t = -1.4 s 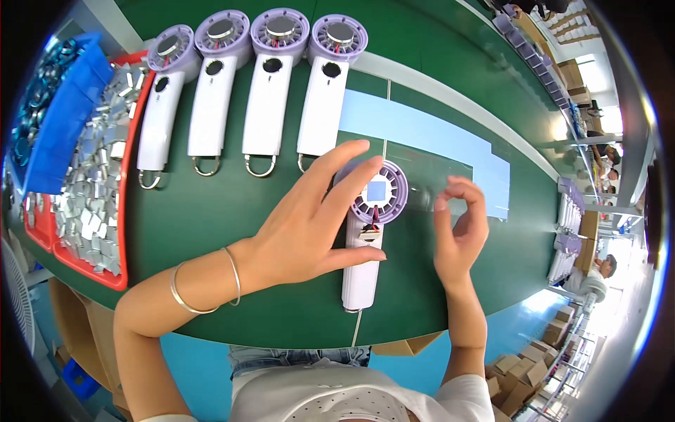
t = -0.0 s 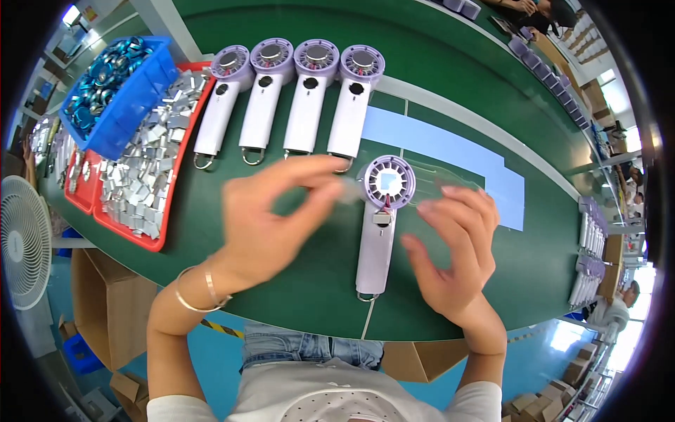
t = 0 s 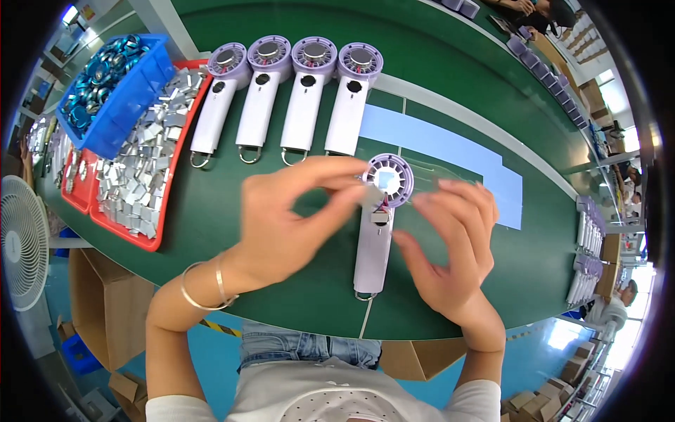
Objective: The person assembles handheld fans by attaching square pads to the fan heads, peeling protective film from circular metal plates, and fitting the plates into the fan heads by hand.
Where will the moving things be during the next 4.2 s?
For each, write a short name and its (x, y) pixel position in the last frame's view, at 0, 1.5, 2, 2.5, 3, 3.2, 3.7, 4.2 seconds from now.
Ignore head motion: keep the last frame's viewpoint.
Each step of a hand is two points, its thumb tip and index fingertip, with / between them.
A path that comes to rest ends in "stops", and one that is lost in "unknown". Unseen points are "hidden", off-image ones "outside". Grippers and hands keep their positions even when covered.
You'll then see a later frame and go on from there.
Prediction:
square silver metal plate: (371, 196) (393, 185) (395, 195) (395, 199) stops
left hand: (334, 187)/(338, 158) (380, 221)/(401, 153) (384, 231)/(407, 164) unknown
right hand: (413, 227)/(424, 205) (406, 203)/(404, 179) (401, 212)/(410, 195) (399, 219)/(412, 201) (399, 219)/(411, 199) (399, 218)/(407, 199) (464, 164)/(467, 146) (508, 163)/(509, 162)

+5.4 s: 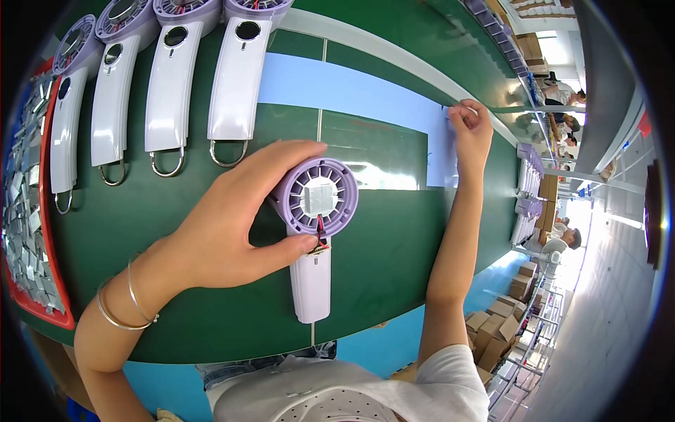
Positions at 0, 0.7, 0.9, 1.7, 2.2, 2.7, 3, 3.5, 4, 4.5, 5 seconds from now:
small blue square pad: (449, 112) (324, 216) (324, 206) (334, 201) (332, 198) (380, 191) (350, 207) (336, 204) (337, 201) (342, 193) (345, 195)
left hand: (305, 242)/(324, 152) (313, 242)/(329, 149) (317, 246)/(333, 151) (317, 247)/(335, 149) (316, 244)/(332, 149) (317, 243)/(331, 150) (318, 241)/(333, 150) stops
right hand: (451, 109)/(460, 103) (333, 220)/(350, 202) (333, 209)/(345, 195) (340, 198)/(356, 186) (339, 202)/(352, 183) (380, 200)/(386, 180) (351, 212)/(355, 199) (340, 207)/(347, 194) (343, 203)/(351, 196) (339, 204)/(346, 187) (339, 210)/(348, 179)

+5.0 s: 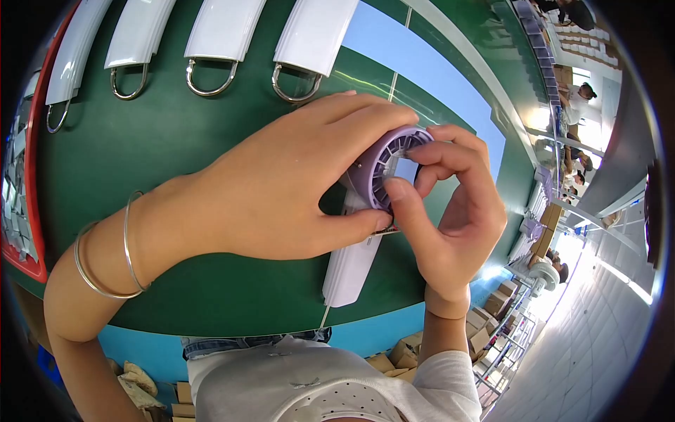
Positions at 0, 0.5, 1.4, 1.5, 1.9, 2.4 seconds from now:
right hand: (394, 186)/(415, 155) (405, 173)/(418, 154) (398, 161)/(415, 130) (399, 161)/(417, 127) (396, 177)/(417, 128) (411, 156)/(421, 128)

